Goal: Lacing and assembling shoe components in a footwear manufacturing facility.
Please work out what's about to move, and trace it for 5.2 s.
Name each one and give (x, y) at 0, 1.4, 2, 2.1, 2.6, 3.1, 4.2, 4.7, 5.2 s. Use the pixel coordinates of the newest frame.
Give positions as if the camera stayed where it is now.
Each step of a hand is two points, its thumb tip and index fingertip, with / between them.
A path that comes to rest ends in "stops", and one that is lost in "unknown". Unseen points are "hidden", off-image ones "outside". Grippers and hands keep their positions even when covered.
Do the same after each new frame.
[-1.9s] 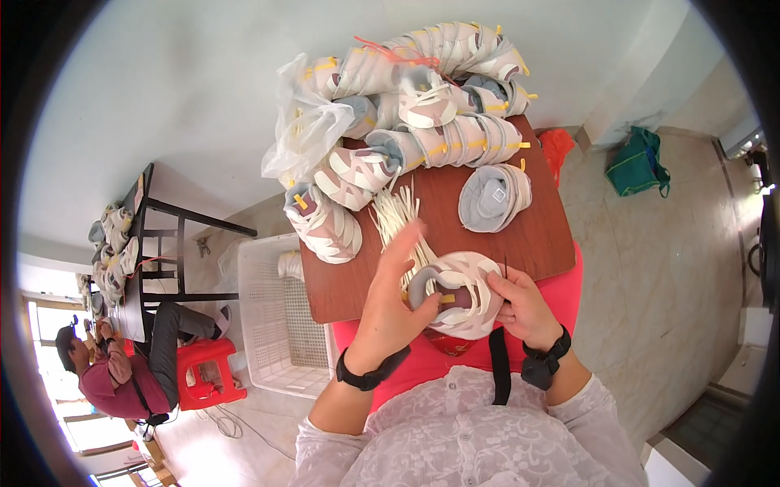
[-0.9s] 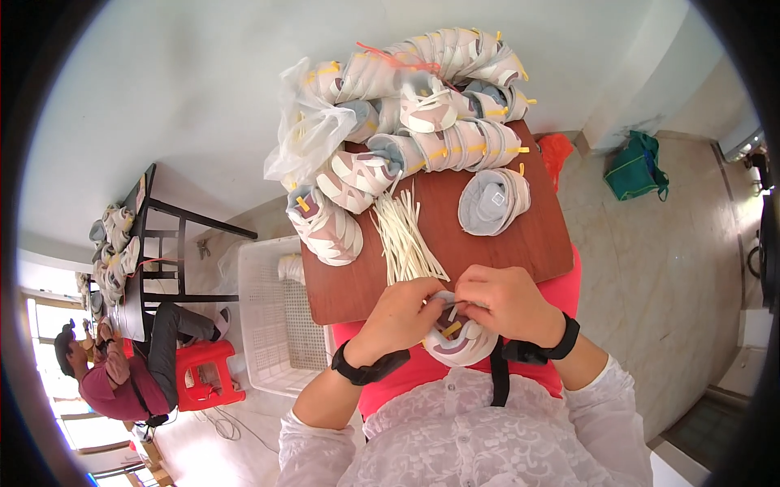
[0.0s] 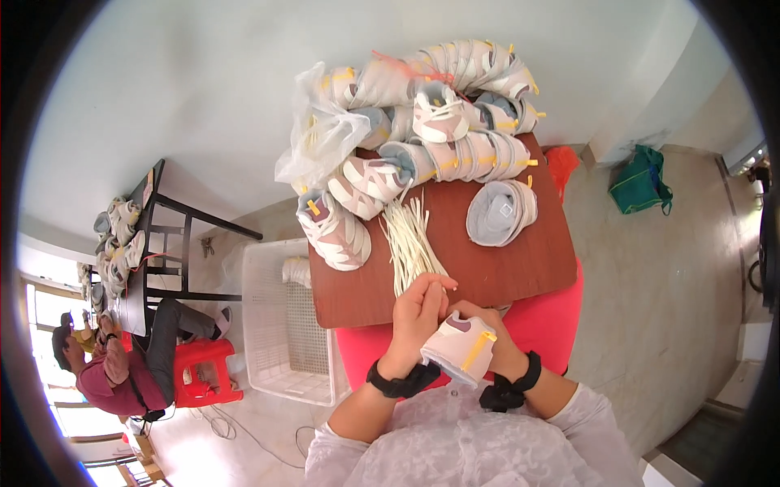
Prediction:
white and pink shoe upper: (461, 347) (472, 352) (476, 345) (475, 344) (472, 340) stops
green-handled lacing awl: hidden (486, 315) (482, 310) (479, 305) (482, 303) (483, 296) hidden hidden hidden
left hand: (438, 283)/(452, 286) (446, 324)/(452, 315) (454, 307)/(454, 304) (453, 306)/(451, 303) (451, 307)/(449, 301) (457, 303)/(458, 296) (456, 310)/(456, 303) (447, 302)/(450, 299) (453, 302)/(452, 297)
right hand: (450, 351)/(450, 328) (478, 326)/(478, 325) (467, 322)/(470, 324) (466, 320)/(474, 315) (468, 320)/(474, 301) (477, 313)/(479, 296) (487, 320)/(488, 317) (483, 311)/(480, 298) (484, 314)/(477, 310)

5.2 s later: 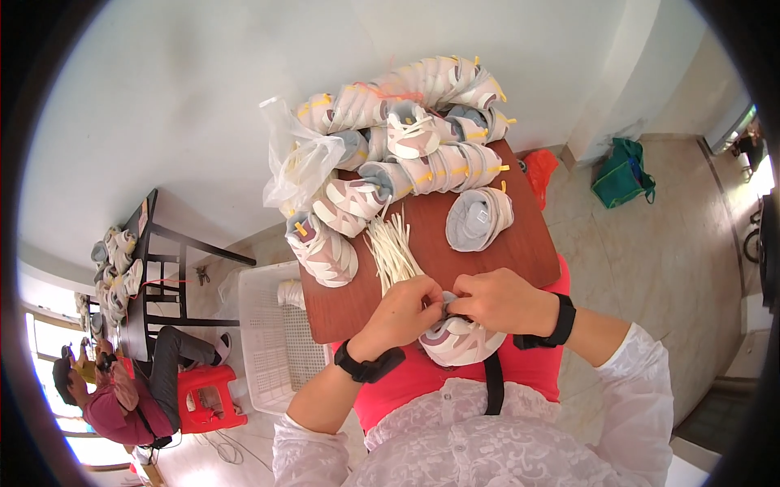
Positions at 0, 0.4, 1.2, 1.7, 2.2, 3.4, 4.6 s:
white and pink shoe upper: (459, 337) (461, 338) (453, 338) (447, 347) (451, 346) (464, 317) (379, 312)
green-handled lacing awl: hidden hidden (461, 308) (454, 317) (451, 311) (503, 276) hidden
left hand: (437, 308)/(436, 303) (440, 308)/(439, 304) (434, 308)/(435, 305) (432, 318)/(432, 316) (439, 318)/(439, 307) (438, 336)/(431, 305) (364, 325)/(368, 290)
right hand: (468, 315)/(461, 312) (468, 315)/(466, 309) (457, 313)/(457, 295) (452, 324)/(454, 306) (455, 317)/(455, 302) (489, 288)/(466, 287) (440, 281)/(427, 276)

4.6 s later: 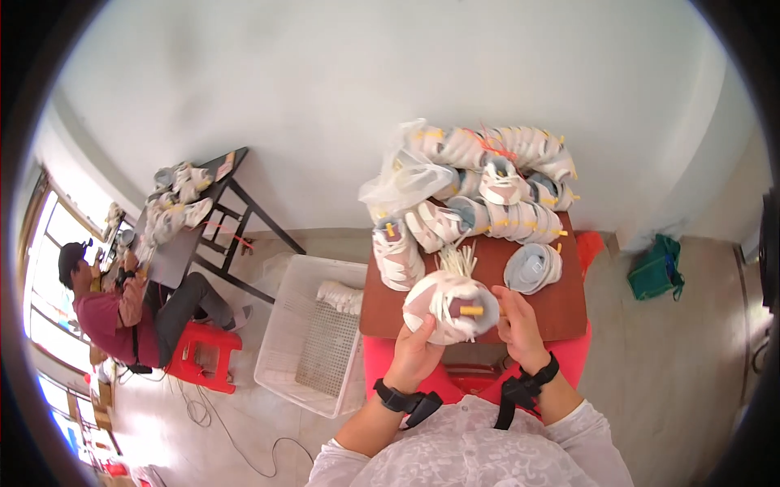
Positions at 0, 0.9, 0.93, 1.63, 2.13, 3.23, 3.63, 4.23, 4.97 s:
white and pink shoe upper: (448, 308) (403, 289) (397, 282) (396, 233) (400, 257) (395, 248) stops
bundle of cream shoelaces: (457, 262) (457, 262) (457, 262) (457, 262) (457, 262) (457, 262) (463, 286) (483, 283) (492, 280)
left hand: (432, 315)/(440, 291) (393, 300)/(399, 281) (386, 290)/(389, 271) (383, 235)/(382, 230) (384, 243)/(393, 243) (376, 308)/(381, 302) (449, 320)/(443, 302) (467, 306)/(464, 290) (464, 308)/(463, 300)
right hand: (499, 302)/(487, 297) (440, 305)/(439, 294) (433, 297)/(432, 286) (420, 243)/(426, 218) (420, 271)/(427, 253) (507, 280)/(505, 278) (539, 273)/(562, 259) (532, 298)/(539, 281) (539, 304)/(540, 303)

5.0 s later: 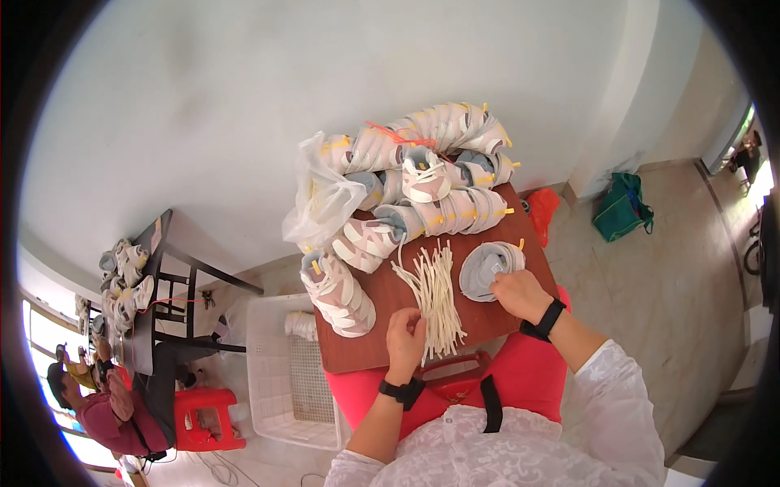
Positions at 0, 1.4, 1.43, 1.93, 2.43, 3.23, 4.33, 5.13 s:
white and pink shoe upper: (490, 270) (489, 248) (491, 246) (456, 291) (446, 352) (434, 341) (412, 335) (434, 342)
green-handled lacing awl: hidden hidden hidden hidden (472, 322) hidden hidden (464, 338)
single cream shoelace: hidden hidden hidden hidden hidden hidden (457, 251) (442, 334)
left hand: (421, 320)/(417, 312) (443, 315)/(440, 301) (442, 316)/(440, 301) (442, 325)/(438, 293) (410, 348)/(426, 308) (435, 355)/(408, 322) (402, 330)/(388, 313) (431, 341)/(422, 325)
right hand: (501, 293)/(501, 292) (492, 264)/(502, 259) (495, 257)/(504, 255) (490, 301)/(480, 305) (467, 335)/(453, 331) (466, 331)/(463, 333) (460, 230)/(455, 230) (446, 346)/(450, 343)

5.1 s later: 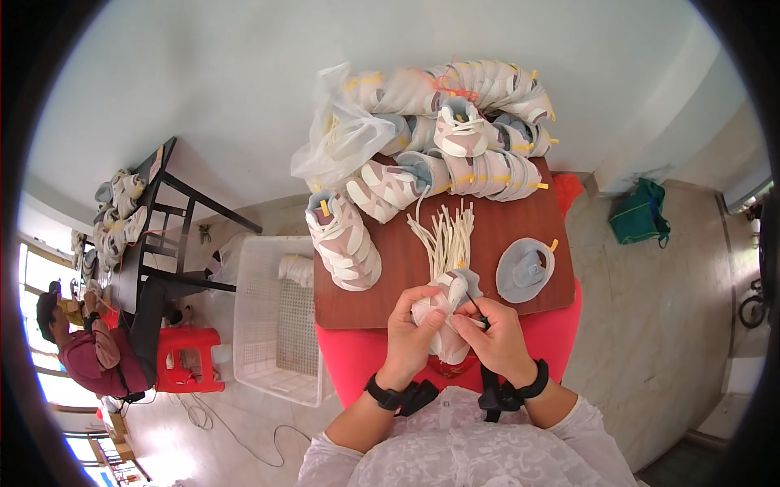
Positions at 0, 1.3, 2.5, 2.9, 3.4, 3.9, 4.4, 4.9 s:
white and pink shoe upper: (446, 312) (440, 309) (429, 304) (426, 296) (424, 287) (430, 287) (438, 301) (441, 290)
green-handled lacing awl: (479, 313) (463, 324) hidden hidden hidden hidden hidden hidden
single cream shoelace: (456, 304) (456, 315) (459, 314) (474, 304) (475, 285) (479, 285) stops
left hand: (442, 310)/(434, 290) (433, 314)/(424, 287) (433, 324)/(425, 298) (432, 317)/(430, 298) (433, 315)/(443, 299) stops
right hand: (459, 319)/(462, 316) (468, 328)/(467, 317) (462, 335)/(460, 328) (457, 332)/(456, 327) (450, 323)/(452, 317) (451, 319)/(451, 314) (465, 317)/(456, 306) (448, 319)/(448, 313)

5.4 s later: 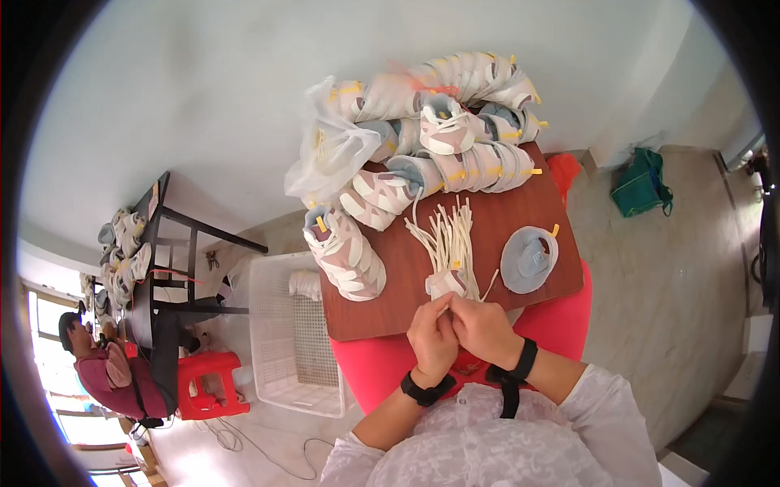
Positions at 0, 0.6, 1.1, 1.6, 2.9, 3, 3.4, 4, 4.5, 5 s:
white and pink shoe upper: (445, 290) (449, 309) (454, 318) (454, 312) (448, 307) (450, 307) (446, 307) (444, 310) (430, 299) (437, 303)
green-handled lacing awl: hidden (479, 302) (477, 309) (476, 290) (476, 303) (472, 303) (474, 301) (472, 302) (511, 278) (467, 293)
single cream shoelace: (489, 287) (452, 309) (454, 304) (460, 304) (465, 329) (469, 338) (461, 339) (459, 337) (449, 329) (463, 335)
left hand: (444, 311)/(448, 294) (439, 306)/(432, 287) (446, 319)/(436, 297) (450, 315)/(442, 293) (449, 316)/(434, 290) (449, 317)/(435, 292) (443, 314)/(430, 290) (440, 312)/(428, 289) (419, 298)/(408, 276) (432, 310)/(421, 287)
right hand: (455, 314)/(457, 311) (464, 307)/(468, 301) (461, 316)/(459, 310) (473, 299)/(475, 291) (464, 313)/(463, 303) (464, 306)/(464, 298) (462, 314)/(459, 304) (463, 309)/(463, 302) (488, 287)/(493, 284) (452, 307)/(454, 300)

